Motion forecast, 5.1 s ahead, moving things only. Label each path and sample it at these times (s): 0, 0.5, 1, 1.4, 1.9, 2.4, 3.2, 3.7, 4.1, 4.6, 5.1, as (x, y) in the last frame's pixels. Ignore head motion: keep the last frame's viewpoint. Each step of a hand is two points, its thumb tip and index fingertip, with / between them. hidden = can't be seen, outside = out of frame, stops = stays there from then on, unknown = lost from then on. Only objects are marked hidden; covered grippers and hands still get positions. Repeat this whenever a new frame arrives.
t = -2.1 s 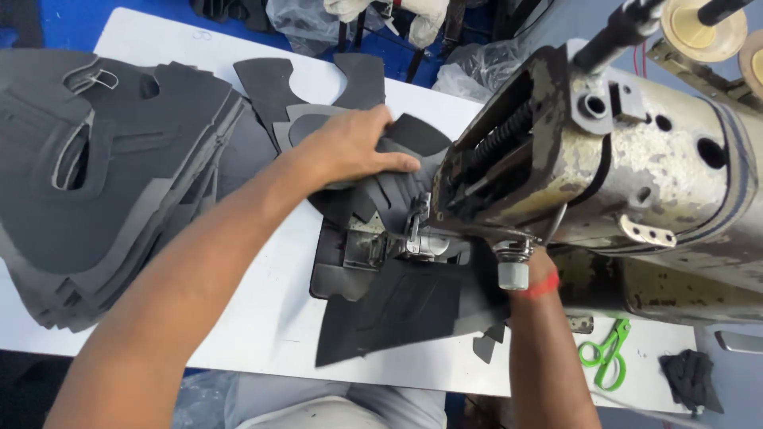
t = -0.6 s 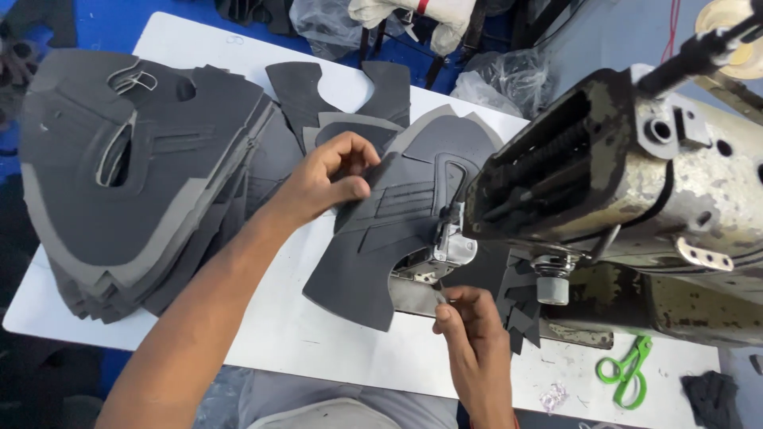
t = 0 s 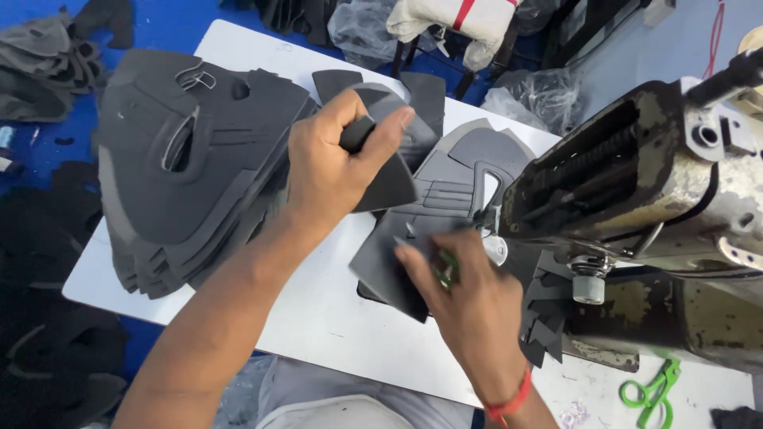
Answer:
dark grey shoe upper: (459, 203) (459, 203) (459, 203) (443, 200) (422, 204) (408, 229) (412, 238) (441, 192) (439, 185) (452, 172) (444, 164)
dark grey shoe upper: (387, 143) (379, 67) (369, 0) hidden hidden hidden hidden hidden hidden hidden hidden
green-handled thread snips: (439, 260) (434, 236) (419, 283) (484, 310) (487, 306) (518, 269) (507, 277) (500, 283) (513, 303) (527, 293) (537, 268)
left hand: (406, 119)/(356, 144) (465, 133)/(400, 156) (468, 94)/(421, 46) (431, 213)/(433, 202) (432, 256)/(431, 245) (438, 286)/(449, 274) (458, 289)/(467, 285) (432, 246)/(439, 245) (443, 272)/(444, 266) (446, 248)/(446, 247) (455, 213)/(453, 213)
right hand: (405, 256)/(443, 245) (403, 217)/(440, 216) (383, 277)/(424, 268) (453, 294)/(473, 261) (465, 303)/(480, 264) (482, 273)/(508, 247) (501, 274)/(504, 253) (463, 269)/(495, 283) (485, 291)/(503, 278) (499, 276)/(510, 259) (526, 269)/(514, 243)

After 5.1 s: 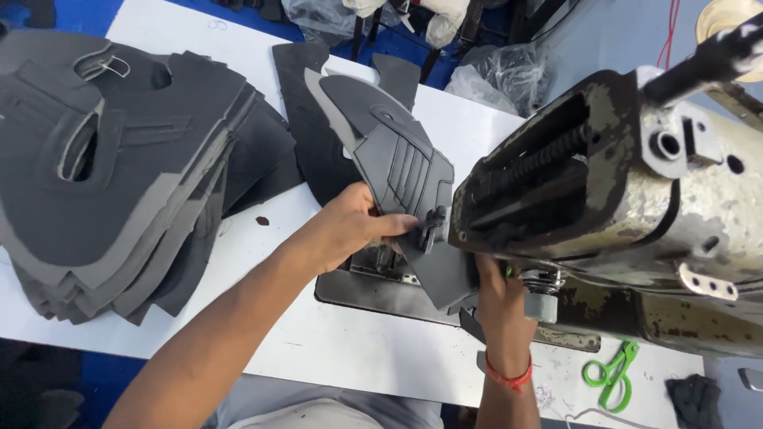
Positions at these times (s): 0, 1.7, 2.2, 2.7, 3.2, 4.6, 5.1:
dark grey shoe upper: (393, 173) (394, 205) stops
dark grey shoe upper: (93, 145) (93, 145) (93, 145) (93, 145) (93, 145) (119, 159) (116, 158)
green-handled thread snips: (507, 269) hidden hidden hidden (525, 391) (501, 370) (498, 367)
small dark grey fabric strip: hidden hidden hidden (500, 363) (477, 350) (471, 381) (478, 356)
right hand: (496, 270)/(483, 244) (699, 336)/(678, 338) (473, 405)/(479, 403) (506, 353)/(526, 347) (501, 371)/(506, 364) (471, 359)/(484, 368) (468, 367)/(478, 346)

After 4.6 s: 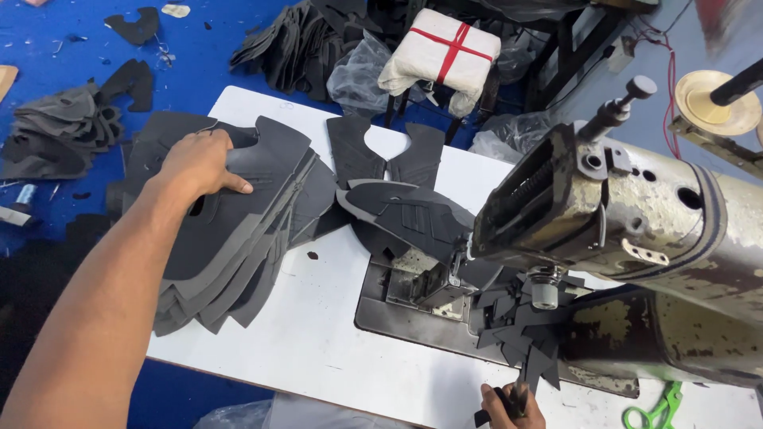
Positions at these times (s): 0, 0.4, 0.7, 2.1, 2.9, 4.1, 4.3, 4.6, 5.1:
dark grey shoe upper: (215, 191) (215, 188) (214, 144) (412, 337) (412, 343) (427, 352) (426, 351) (426, 350) (422, 334)
green-handled thread snips: (517, 399) (512, 391) (542, 411) (483, 398) (454, 393) (496, 357) (495, 356) (497, 357) (481, 328)
small dark grey fabric strip: (489, 411) (493, 380) (516, 389) (450, 361) (428, 344) (424, 340) (424, 340) (425, 339) (430, 324)
left hand: (248, 193)/(225, 149) (243, 188)/(221, 141) (226, 114)/(197, 75) (407, 356)/(414, 342) (411, 370)/(404, 368) (404, 362)/(408, 361) (403, 363)/(407, 357) (404, 362)/(412, 335) (410, 352)/(411, 326)
right hand: (488, 389)/(501, 398) (484, 390)/(493, 372) (512, 391)/(520, 383) (454, 384)/(453, 369) (426, 377)/(431, 364) (461, 349)/(472, 331) (462, 348)/(473, 329) (466, 347)/(475, 330) (442, 322)/(479, 324)

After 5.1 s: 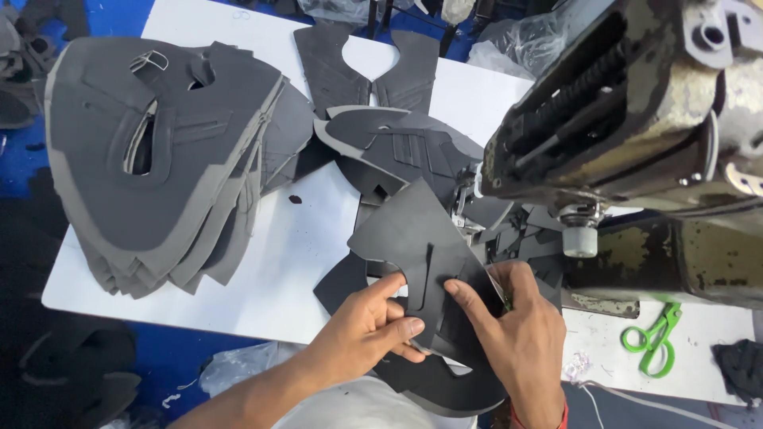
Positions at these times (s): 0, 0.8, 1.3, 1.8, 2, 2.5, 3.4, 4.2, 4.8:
dark grey shoe upper: (429, 298) (428, 269) (436, 252) (441, 243) (442, 240) (443, 219) (442, 205) (436, 186) (417, 196)
green-handled thread snips: (500, 290) (499, 249) hidden hidden hidden hidden hidden hidden (490, 259)
small dark grey fabric strip: (439, 286) (437, 260) hidden hidden hidden hidden hidden hidden hidden
left hand: (417, 320)/(416, 288) (421, 290)/(417, 279) (422, 260)/(426, 239) (423, 250)/(415, 212) (425, 252)/(417, 216) (433, 221)/(427, 201) (439, 182)/(430, 180) (430, 144)/(394, 132) (386, 201)/(355, 193)
right hand: (453, 285)/(496, 283) (448, 251)/(499, 240) (448, 222)/(493, 209) (475, 227)/(503, 210) (476, 227)/(500, 213) (507, 213)/(489, 191) (523, 192)/(532, 172) (563, 204)/(556, 195) (452, 237)/(456, 229)

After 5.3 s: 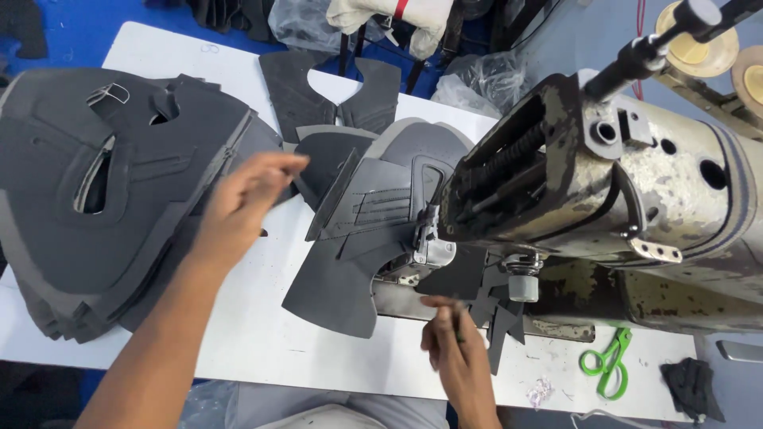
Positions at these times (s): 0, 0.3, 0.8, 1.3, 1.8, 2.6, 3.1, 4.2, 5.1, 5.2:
dark grey shoe upper: (330, 155) (330, 155) (312, 169) (299, 166) (280, 63) (264, 93) stops
dark grey shoe upper: (387, 220) (379, 212) (391, 201) (391, 201) (391, 201) (368, 224) (362, 212) (365, 283) (369, 225) (372, 224)
green-handled thread snips: (458, 324) (423, 310) (391, 288) (344, 250) (346, 258) (434, 299) (433, 293) (470, 245) (449, 270) (451, 270)
left hand: (281, 186)/(306, 170) (349, 178)/(339, 181) (252, 147)/(270, 188) (238, 145)/(248, 196) (334, 114)/(307, 139) (372, 270)/(378, 244) (383, 260)/(383, 244) (400, 256)/(401, 236) (401, 210)/(422, 182) (402, 205)/(426, 176)
right hand: (447, 308)/(427, 304) (425, 315)/(420, 312) (367, 293)/(397, 276) (319, 248)/(358, 247) (322, 259)/(359, 248) (403, 306)/(420, 261) (407, 284)/(431, 273) (433, 263)/(438, 236) (411, 261)/(440, 273) (413, 259)/(442, 278)

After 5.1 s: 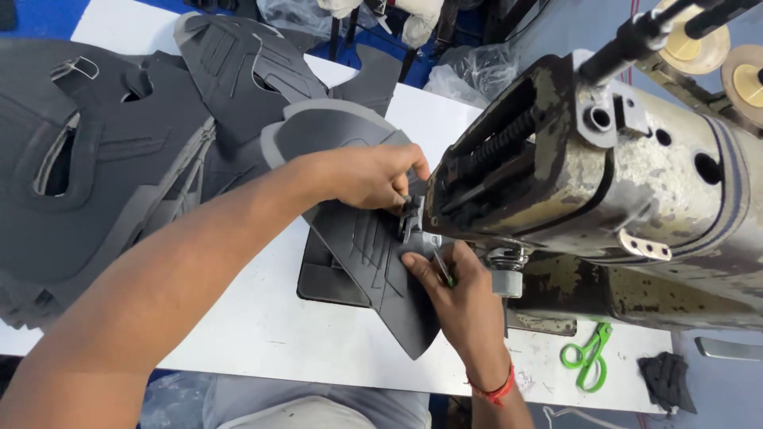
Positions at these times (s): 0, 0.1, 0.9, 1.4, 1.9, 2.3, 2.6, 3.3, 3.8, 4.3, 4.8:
dark grey shoe upper: (364, 220) (366, 220) (369, 194) (374, 174) (373, 145) (361, 176) stops
dark grey shoe upper: (74, 155) (74, 155) (74, 155) (74, 155) (74, 155) (74, 155) (74, 155) (101, 183) (46, 127) (357, 322) (369, 320)
green-handled thread snips: (445, 269) (447, 270) (470, 301) (481, 269) (487, 291) (490, 305) (491, 313) (492, 335) (494, 352) (533, 367) (437, 360)
small dark grey fabric strip: hidden hidden hidden hidden hidden hidden hidden hidden (465, 334) (494, 321) (392, 329)
left hand: (397, 206)/(419, 177) (398, 201)/(424, 171) (388, 262)/(397, 220) (391, 229)/(401, 187) (397, 192)/(397, 144) (366, 215)/(354, 180) (291, 254)/(295, 223) (151, 165)/(120, 124) (71, 106)/(3, 54) (339, 334)/(327, 328) (358, 333)/(353, 348)
right hand: (406, 259)/(436, 272) (408, 257)/(438, 277) (435, 288)/(448, 273) (451, 250)/(458, 243) (478, 252)/(473, 246) (472, 291)/(477, 296) (502, 219)/(496, 211) (504, 258)/(487, 267) (462, 342)/(464, 342) (486, 351)/(494, 339) (402, 352)/(419, 330)

